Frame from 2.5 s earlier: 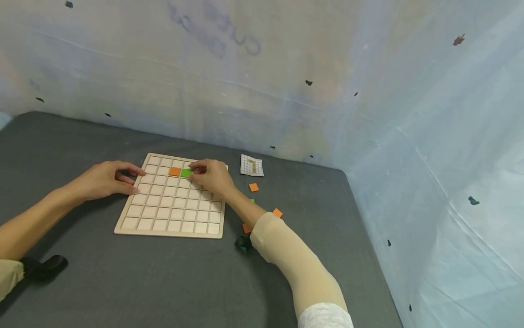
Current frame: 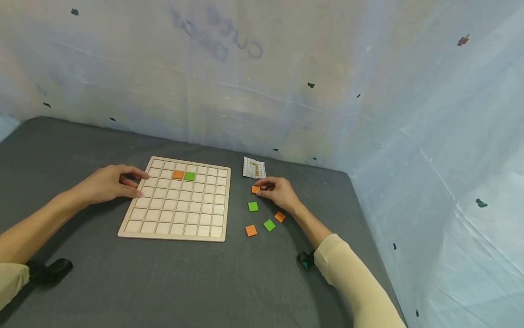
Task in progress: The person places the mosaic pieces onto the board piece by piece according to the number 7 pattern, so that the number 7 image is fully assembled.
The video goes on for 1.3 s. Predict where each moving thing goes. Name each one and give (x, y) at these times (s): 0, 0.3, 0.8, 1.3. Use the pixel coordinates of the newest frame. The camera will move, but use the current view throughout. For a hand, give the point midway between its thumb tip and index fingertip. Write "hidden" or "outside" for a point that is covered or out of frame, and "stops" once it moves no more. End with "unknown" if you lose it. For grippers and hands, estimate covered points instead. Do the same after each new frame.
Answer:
orange square tile: (255, 190) (254, 187) (240, 180) (223, 174)
right hand: (253, 190) (251, 187) (236, 181) (220, 175)

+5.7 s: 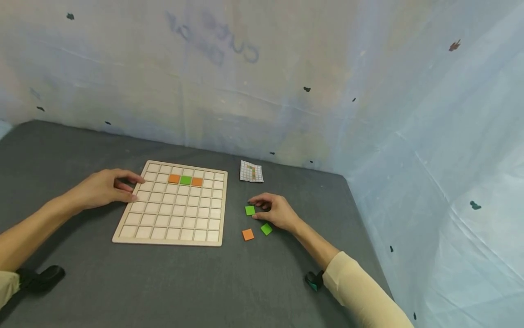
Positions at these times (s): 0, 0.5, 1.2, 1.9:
green square tile: (250, 210) (249, 210) (242, 202) (222, 194)
right hand: (247, 210) (247, 210) (239, 203) (219, 195)

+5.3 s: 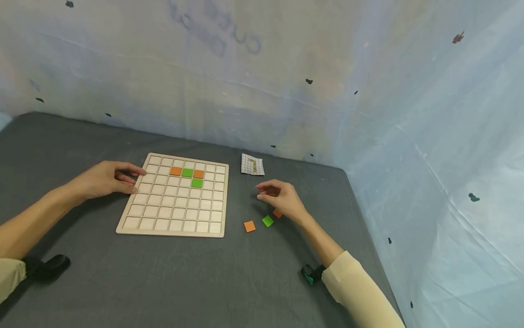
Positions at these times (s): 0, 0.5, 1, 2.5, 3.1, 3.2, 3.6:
orange square tile: (278, 214) (278, 214) (278, 214) (262, 195) (237, 190) (233, 190) (216, 187)
right hand: (254, 193) (271, 203) (275, 210) (260, 198) (235, 192) (231, 192) (213, 189)

